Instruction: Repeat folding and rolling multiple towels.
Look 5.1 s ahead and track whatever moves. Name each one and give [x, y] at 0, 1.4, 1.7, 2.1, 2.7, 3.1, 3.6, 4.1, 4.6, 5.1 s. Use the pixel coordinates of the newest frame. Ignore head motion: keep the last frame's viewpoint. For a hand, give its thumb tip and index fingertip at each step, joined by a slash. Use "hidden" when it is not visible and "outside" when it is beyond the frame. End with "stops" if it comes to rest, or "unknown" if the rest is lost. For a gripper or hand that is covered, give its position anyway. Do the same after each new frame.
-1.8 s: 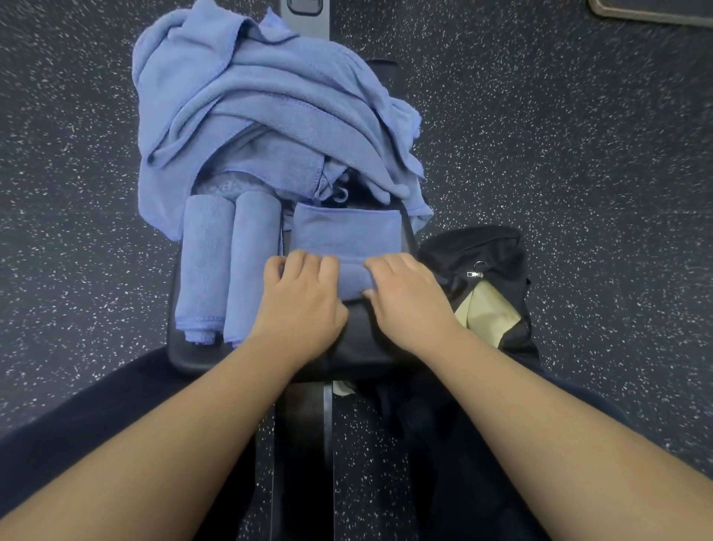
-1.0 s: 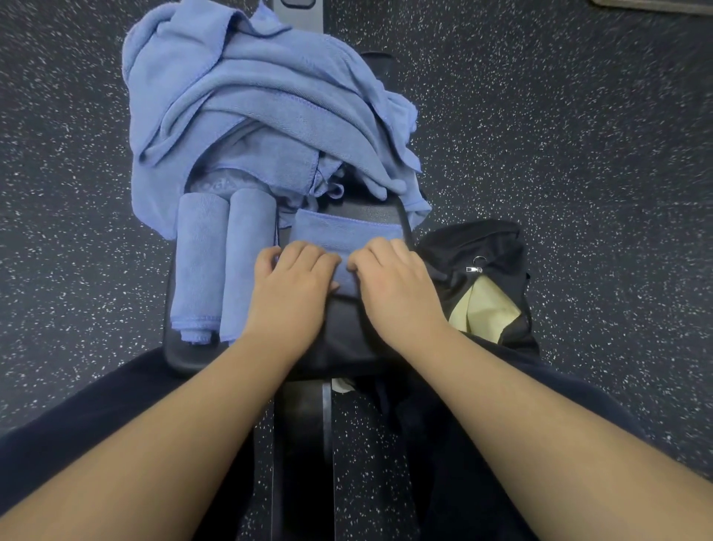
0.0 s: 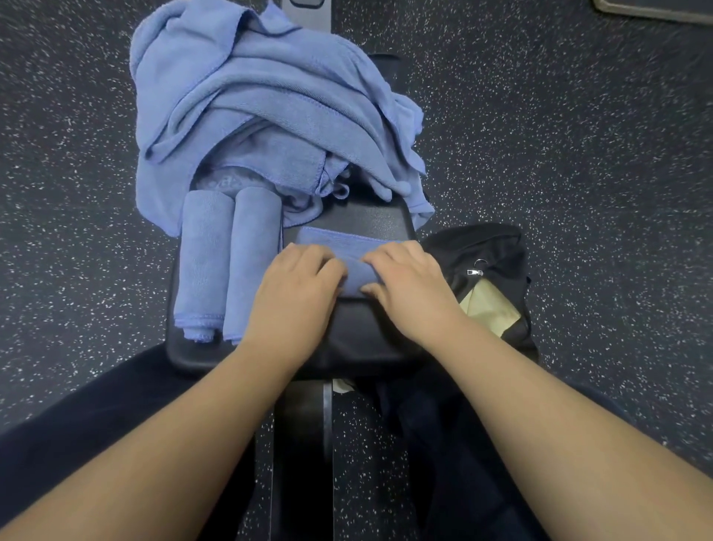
blue microfiber towel: [350, 265] [327, 251] [306, 246] [303, 252] [294, 249] [297, 249] stops
blue microfiber towel: [285, 100] [285, 100] [285, 100] [285, 100] [285, 100] [285, 100] [285, 100] [280, 107] [273, 105] [256, 93]
left hand: [329, 283]/[331, 276] [243, 282]/[258, 226] [242, 276]/[262, 230] [257, 276]/[278, 227] [266, 284]/[269, 226] [285, 275]/[294, 234] [286, 277]/[295, 234] [285, 277]/[295, 234] [245, 175]/[224, 104] [89, 74]/[127, 55]
right hand: [362, 289]/[365, 262] [322, 269]/[348, 250] [285, 254]/[318, 246] [302, 258]/[315, 263] [291, 261]/[305, 258] [294, 256]/[309, 237] [290, 140]/[297, 93] [296, 145]/[303, 137] [288, 130]/[290, 120] [353, 105]/[359, 103]

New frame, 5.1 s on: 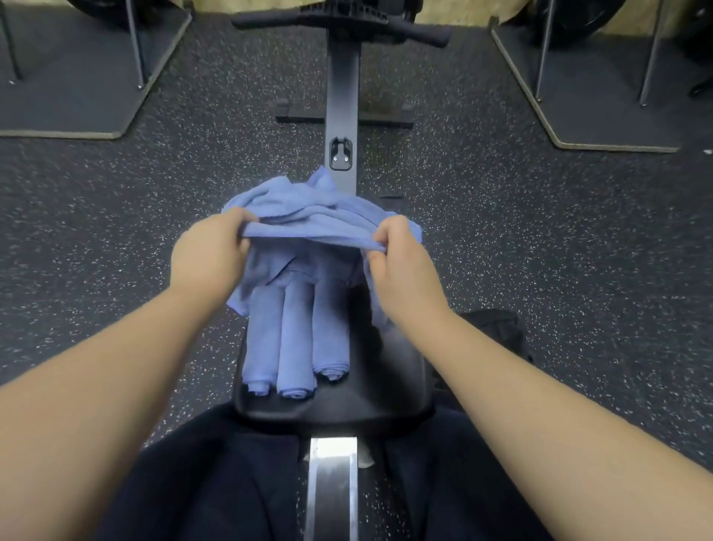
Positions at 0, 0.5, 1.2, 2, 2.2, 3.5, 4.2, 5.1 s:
blue microfiber towel: [312, 229] [305, 211] outside outside outside outside outside outside
left hand: [238, 231]/[254, 220] [180, 29]/outside unknown
right hand: [372, 244]/[375, 244] [363, 128]/[422, 146] unknown

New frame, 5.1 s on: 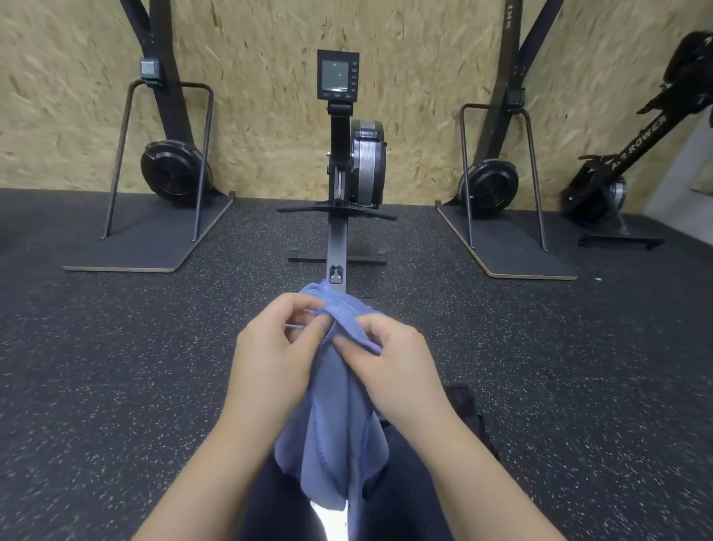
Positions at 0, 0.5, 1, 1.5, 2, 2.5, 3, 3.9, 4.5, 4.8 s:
blue microfiber towel: [334, 413] [352, 425] [364, 409] [358, 425] [347, 427] [345, 429] [370, 403] [403, 362] [378, 350] [371, 352]
left hand: [326, 316]/[331, 307] [339, 324]/[355, 316] [345, 350]/[384, 329] [358, 328]/[370, 330] [360, 330]/[352, 334] [361, 327]/[344, 331] [361, 313]/[355, 310] [293, 320]/[280, 327] [230, 314]/[243, 312] [233, 300]/[241, 300]
right hand: [332, 331]/[339, 347] [357, 317]/[365, 334] [387, 291]/[378, 326] [364, 308]/[348, 305] [365, 327]/[341, 340] [361, 328]/[322, 313] [397, 286]/[376, 289] [521, 262]/[503, 262] [506, 286]/[492, 280] [488, 284]/[482, 287]

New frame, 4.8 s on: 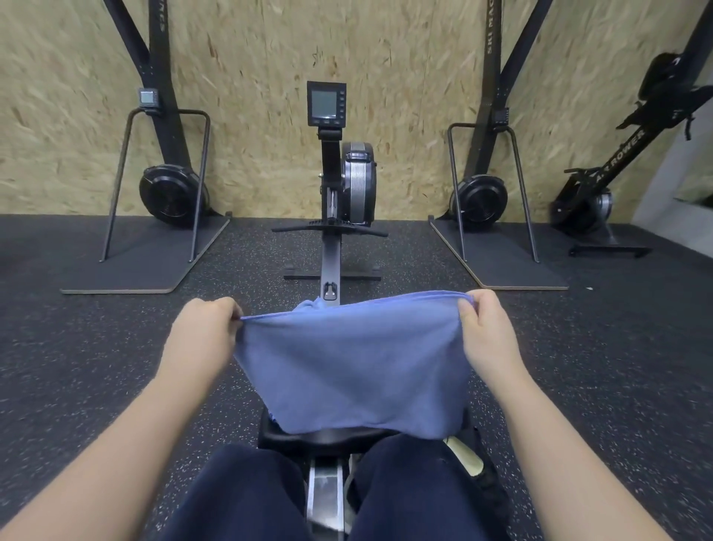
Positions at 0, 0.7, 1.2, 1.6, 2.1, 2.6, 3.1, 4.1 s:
blue microfiber towel: [356, 366] [350, 385] [352, 421] [330, 426] [324, 431] [322, 437] [376, 403] [347, 362]
left hand: [226, 320]/[234, 320] [244, 310]/[249, 323] [323, 347]/[329, 334] [338, 334]/[338, 342] [332, 338]/[328, 321] [330, 337]/[324, 340] [298, 367]/[299, 358] [312, 328]/[314, 314]
right hand: [464, 299]/[459, 301] [468, 289]/[458, 302] [377, 306]/[376, 330] [339, 331]/[328, 342] [333, 328]/[313, 332] [322, 348]/[320, 348] [396, 305]/[382, 307] [398, 313]/[390, 317]

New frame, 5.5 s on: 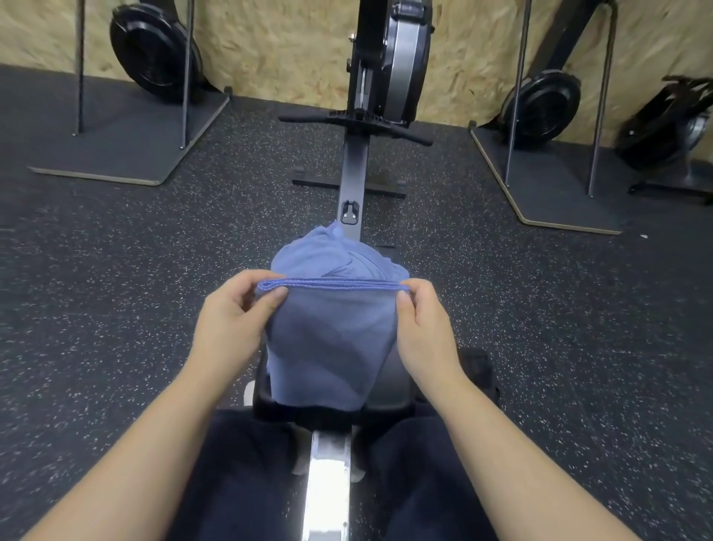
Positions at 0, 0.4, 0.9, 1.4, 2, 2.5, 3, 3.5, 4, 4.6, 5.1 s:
blue microfiber towel: [331, 344] [311, 327] [312, 304] [316, 312] [316, 314] [316, 314] [318, 314] [317, 311] [318, 307] [319, 297] [318, 299]
left hand: [283, 290]/[287, 281] [266, 263]/[271, 256] [279, 242]/[284, 237] [288, 243]/[289, 241] [286, 277]/[297, 268] [301, 392]/[304, 362] [277, 405]/[299, 365] [273, 385]/[296, 361] [279, 358]/[285, 353] [280, 348]/[292, 337] [281, 349]/[298, 342]
right hand: [402, 291]/[395, 284] [383, 266]/[375, 263] [365, 242]/[361, 248] [360, 243]/[361, 248] [354, 267]/[355, 255] [343, 373]/[335, 348] [343, 378]/[329, 353] [345, 395]/[325, 369] [351, 373]/[345, 368] [343, 340]/[351, 319] [335, 369]/[340, 354]

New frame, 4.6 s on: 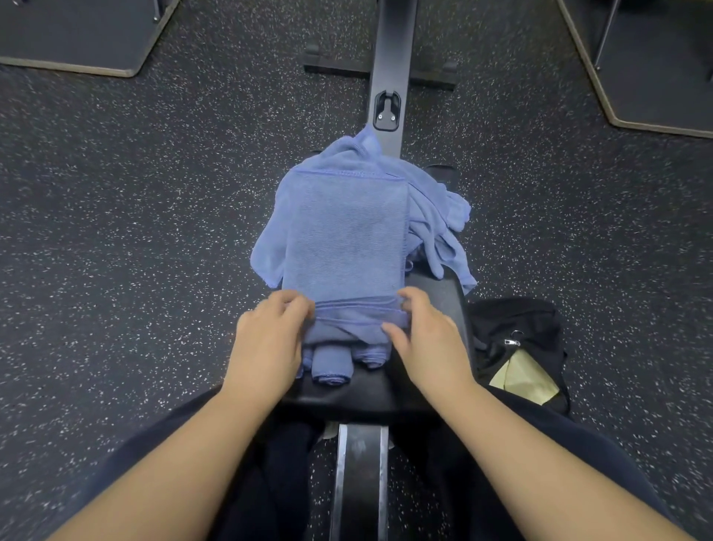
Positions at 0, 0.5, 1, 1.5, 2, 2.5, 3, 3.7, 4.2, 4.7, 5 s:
blue microfiber towel: [346, 257] [345, 258] [345, 272] [343, 280] [343, 272] [344, 268] [345, 267] [344, 260] stops
left hand: [290, 333]/[307, 320] [292, 333]/[317, 320] [281, 368]/[312, 361] [289, 383]/[309, 372] [296, 355]/[291, 364] [287, 347]/[281, 344] [310, 364]/[307, 352] [311, 340]/[309, 337] [302, 327]/[307, 328] [276, 376]/[304, 329] [294, 315]/[300, 314]
right hand: [383, 321]/[396, 288] [370, 360]/[380, 342] [400, 361]/[385, 328] [410, 391]/[400, 380] [375, 377]/[379, 368] [376, 348]/[386, 334] [373, 357]/[363, 352] [371, 342]/[363, 330] [377, 336]/[371, 330] [377, 320]/[372, 322] [381, 315]/[378, 316]

